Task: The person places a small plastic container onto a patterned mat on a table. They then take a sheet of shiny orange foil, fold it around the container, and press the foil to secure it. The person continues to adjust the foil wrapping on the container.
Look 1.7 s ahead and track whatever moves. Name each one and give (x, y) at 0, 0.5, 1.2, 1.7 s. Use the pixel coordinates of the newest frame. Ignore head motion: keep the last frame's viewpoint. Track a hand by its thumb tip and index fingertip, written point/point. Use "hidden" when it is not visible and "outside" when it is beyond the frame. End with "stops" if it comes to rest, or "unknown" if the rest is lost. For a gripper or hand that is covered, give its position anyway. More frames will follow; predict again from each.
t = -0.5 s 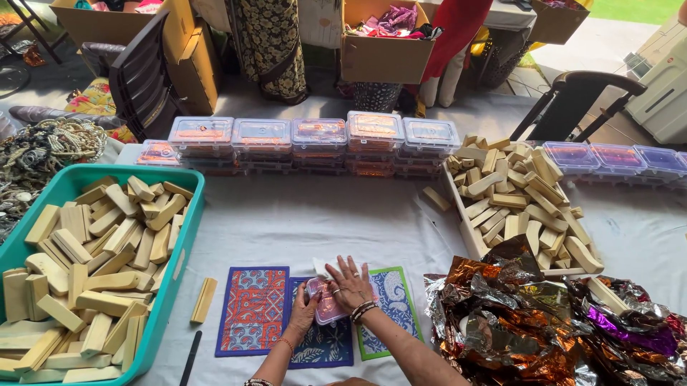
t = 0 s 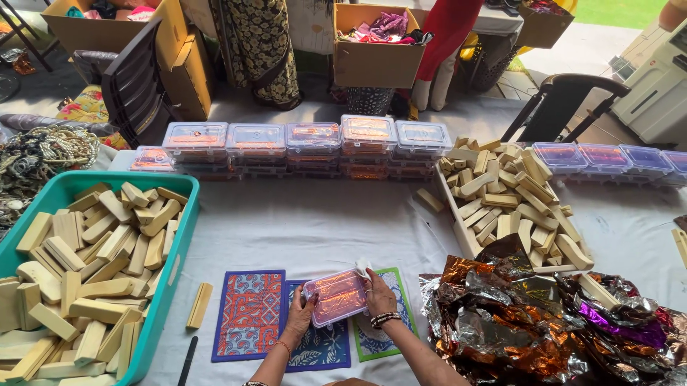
white cloth: (364, 269) (311, 293) (333, 266) (324, 272)
right hand: (367, 281)/(368, 267) (314, 323)/(312, 296) (343, 291)/(339, 266) (328, 287)/(327, 267)

